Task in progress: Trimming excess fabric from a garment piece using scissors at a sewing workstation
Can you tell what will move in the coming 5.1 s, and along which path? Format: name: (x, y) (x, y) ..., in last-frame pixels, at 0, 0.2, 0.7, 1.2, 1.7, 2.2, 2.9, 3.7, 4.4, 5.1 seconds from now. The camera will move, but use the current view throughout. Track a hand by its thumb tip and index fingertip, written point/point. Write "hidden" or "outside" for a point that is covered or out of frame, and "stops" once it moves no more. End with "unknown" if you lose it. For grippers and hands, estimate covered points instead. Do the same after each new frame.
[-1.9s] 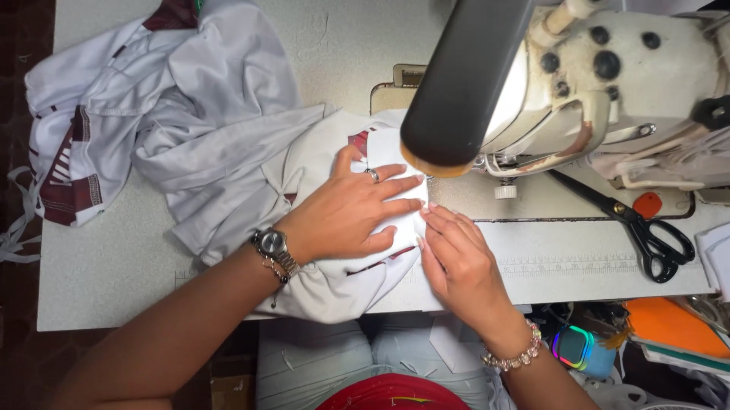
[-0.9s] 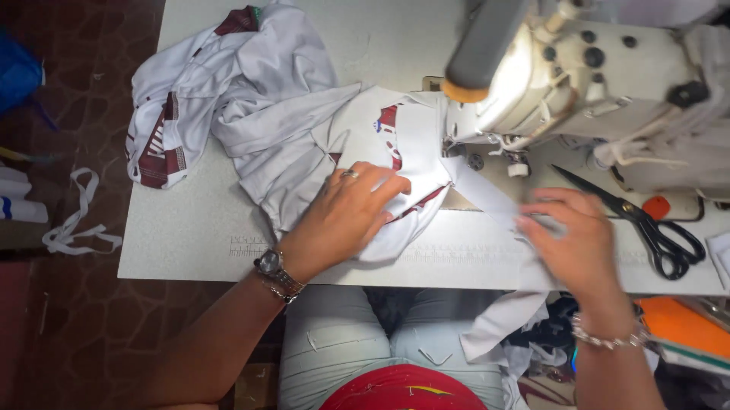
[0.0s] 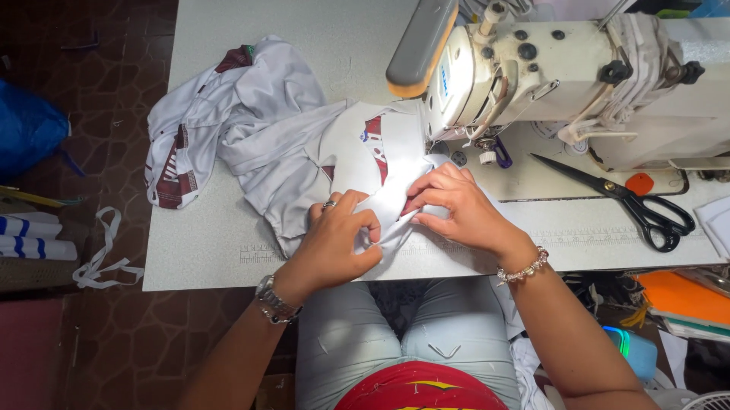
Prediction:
white jersey with maroon panels: (291, 142) (290, 143) (290, 139) (288, 141) (294, 138) (299, 136) (296, 156) (302, 152) (309, 158) (304, 160)
left hand: (383, 251)/(368, 245) (364, 242)/(363, 236) (377, 225)/(368, 233) (365, 220)/(367, 191) (376, 210)/(375, 210) (395, 218)/(395, 225) (367, 193)/(374, 183) (408, 207)/(397, 164) (401, 198)/(408, 198) (410, 211)/(417, 223)
right hand: (410, 220)/(411, 213) (405, 214)/(409, 212) (392, 200)/(395, 198) (381, 199)/(389, 196) (384, 198)/(389, 191) (414, 196)/(397, 202) (446, 258)/(445, 262) (453, 256)/(447, 257) (453, 256)/(451, 262) (448, 259)/(444, 264)

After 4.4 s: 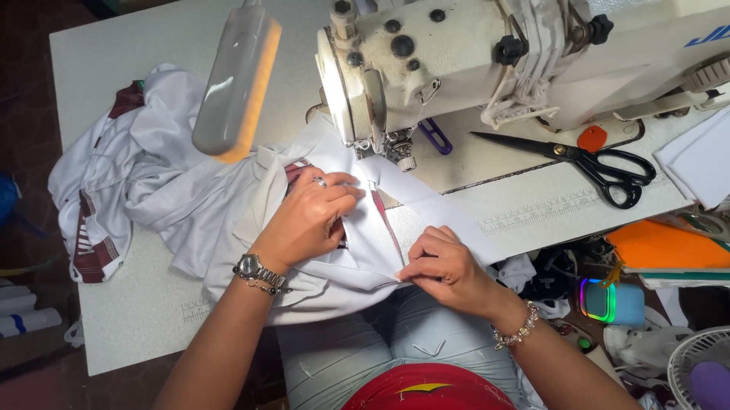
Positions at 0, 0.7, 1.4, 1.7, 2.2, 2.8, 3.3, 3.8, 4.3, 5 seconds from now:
white jersey with maroon panels: (217, 205) (213, 208) (210, 192) (211, 195) (203, 200) (206, 196) (208, 192) (212, 190) (205, 192) (194, 191)
long white fabric strip: (445, 214) (445, 214) (445, 214) (445, 214) (407, 183) (394, 240) (397, 250) (394, 258) (385, 246) (378, 244)
left hand: (338, 218)/(344, 218) (350, 231)/(360, 242) (379, 252)/(371, 207) (386, 254)/(370, 207) (387, 258)/(370, 208) (386, 253)/(368, 212) (385, 254)/(369, 217) (385, 255)/(374, 226) (384, 255)/(371, 234) (372, 253)/(358, 233)
right hand: (402, 272)/(401, 280) (396, 278)/(394, 283) (399, 278)/(390, 280) (400, 277)/(393, 279) (426, 191)/(430, 185) (388, 254)/(394, 239) (391, 251)/(394, 242) (391, 262)/(392, 253) (387, 265)/(388, 257) (379, 263)/(390, 260)

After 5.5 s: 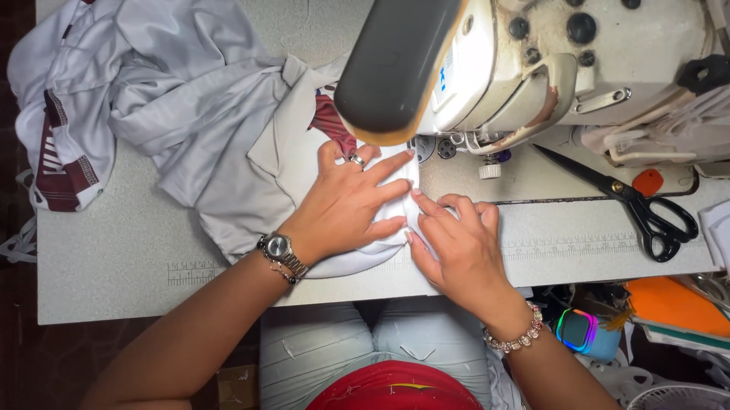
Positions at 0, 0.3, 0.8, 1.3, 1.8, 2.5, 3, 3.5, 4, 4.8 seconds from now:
white jersey with maroon panels: (211, 114) (210, 102) (218, 110) (212, 102) (216, 109) (211, 102) (192, 72) (199, 199) (203, 170) (193, 182)
long white fabric strip: (412, 216) (411, 198) (410, 225) (414, 234) (403, 224) (404, 190) (458, 232) (503, 215) (468, 226) (468, 226)
left hand: (405, 218)/(407, 191) (400, 201)/(397, 173) (401, 194)/(403, 189) (392, 204)/(399, 200) (389, 221)/(406, 198) (386, 192)/(404, 168) (241, 149)/(275, 137) (267, 320)/(279, 286) (224, 327)/(229, 311) outside
right hand: (409, 232)/(419, 228) (412, 212)/(418, 214) (406, 235)/(408, 227) (414, 230)/(414, 224) (405, 239)/(401, 230) (408, 194)/(404, 194) (468, 265)/(460, 269) (490, 271)/(487, 259) (383, 221)/(387, 222) (404, 257)/(391, 257)

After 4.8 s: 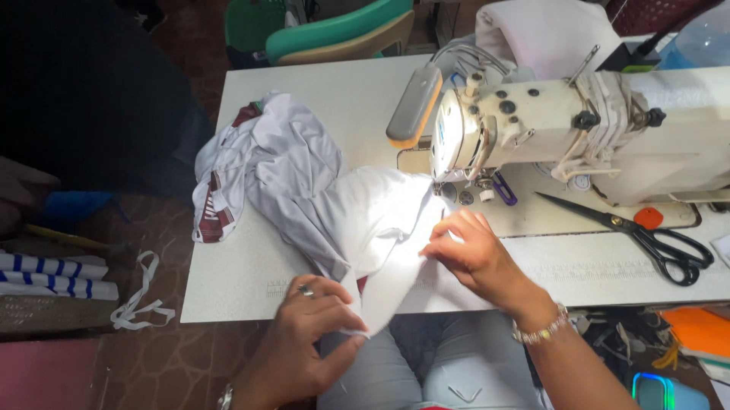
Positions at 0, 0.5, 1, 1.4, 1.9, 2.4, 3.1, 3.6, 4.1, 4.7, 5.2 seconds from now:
white jersey with maroon panels: (314, 194) (323, 197) (326, 193) (324, 188) (326, 185) (328, 191) (328, 186) (320, 190) (317, 190) (325, 183) (323, 185)
long white fabric strip: (456, 222) (456, 222) (456, 222) (456, 222) (456, 222) (456, 222) (456, 222) (477, 243) (477, 259) (455, 283) (448, 296)
left hand: (364, 336)/(360, 336) (395, 227)/(395, 216) (389, 260)/(401, 214) (407, 234)/(423, 234) (405, 248)/(410, 247) (408, 221)/(416, 230) (423, 266)/(430, 263) (434, 286)/(445, 271) (428, 283)/(442, 269) (434, 281)/(436, 270) (429, 280)/(434, 269)
right hand: (434, 251)/(425, 253) (444, 288)/(441, 289) (448, 288)/(446, 290) (451, 287)/(448, 290) (451, 286)/(448, 289) (451, 288)/(450, 291) (453, 288)/(452, 292) (474, 262)/(474, 247) (480, 282)/(480, 270) (444, 295)/(453, 280) (437, 301)/(444, 286)

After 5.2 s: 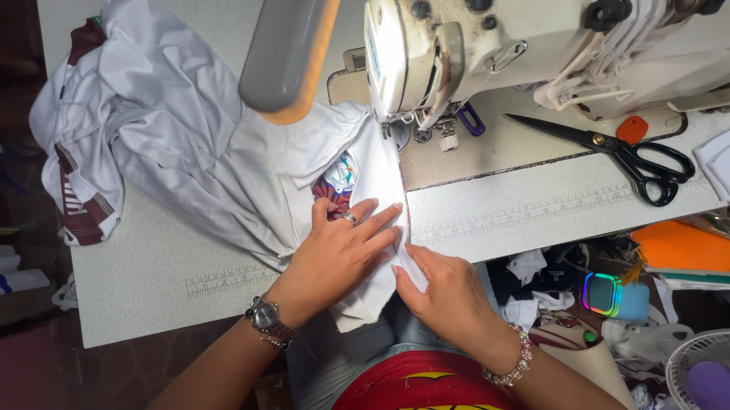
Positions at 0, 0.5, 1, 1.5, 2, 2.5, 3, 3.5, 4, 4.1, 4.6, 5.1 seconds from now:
white jersey with maroon panels: (222, 148) (215, 153) (213, 157) (214, 156) (210, 148) (216, 153) (198, 159) (210, 166) (208, 142) (210, 142) (207, 143) (213, 138)
long white fabric strip: (411, 264) (420, 260) (406, 256) (408, 238) (406, 212) (431, 220) (538, 182) (501, 188) stops
left hand: (386, 251)/(391, 236) (383, 253)/(404, 233) (382, 252)/(399, 234) (371, 219)/(388, 211) (368, 189)/(384, 180) (373, 174)/(387, 158) (341, 261)/(357, 256) (314, 248)/(320, 244) (312, 247)/(318, 243) (316, 247)/(322, 243) (318, 251)/(327, 240) (363, 203)/(353, 208)
right hand: (398, 271)/(405, 249) (461, 171)/(461, 170) (397, 273)/(395, 245) (391, 246)/(395, 221) (391, 211)/(393, 191) (417, 180)/(412, 174) (674, 247)/(650, 245) (396, 221)/(390, 211) (379, 179)/(381, 183) (371, 199)/(375, 194) (372, 183)/(375, 187) (411, 229)/(407, 234)

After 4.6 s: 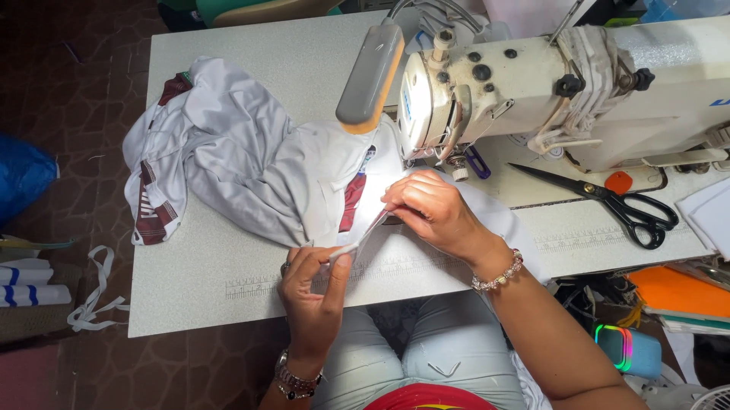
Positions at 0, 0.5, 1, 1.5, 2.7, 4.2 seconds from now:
long white fabric strip: (496, 216) (496, 216) (496, 216) (496, 216) (464, 217) (422, 256)
left hand: (342, 257)/(350, 249) (380, 226)/(371, 232) (386, 194)/(392, 190) (378, 230)/(390, 229) (393, 258)/(407, 230) (394, 259)/(407, 235)
right hand: (389, 207)/(392, 210) (420, 254)/(416, 258) (422, 254)/(417, 258) (422, 257)/(421, 264) (483, 201)/(483, 198) (416, 262)/(419, 260)

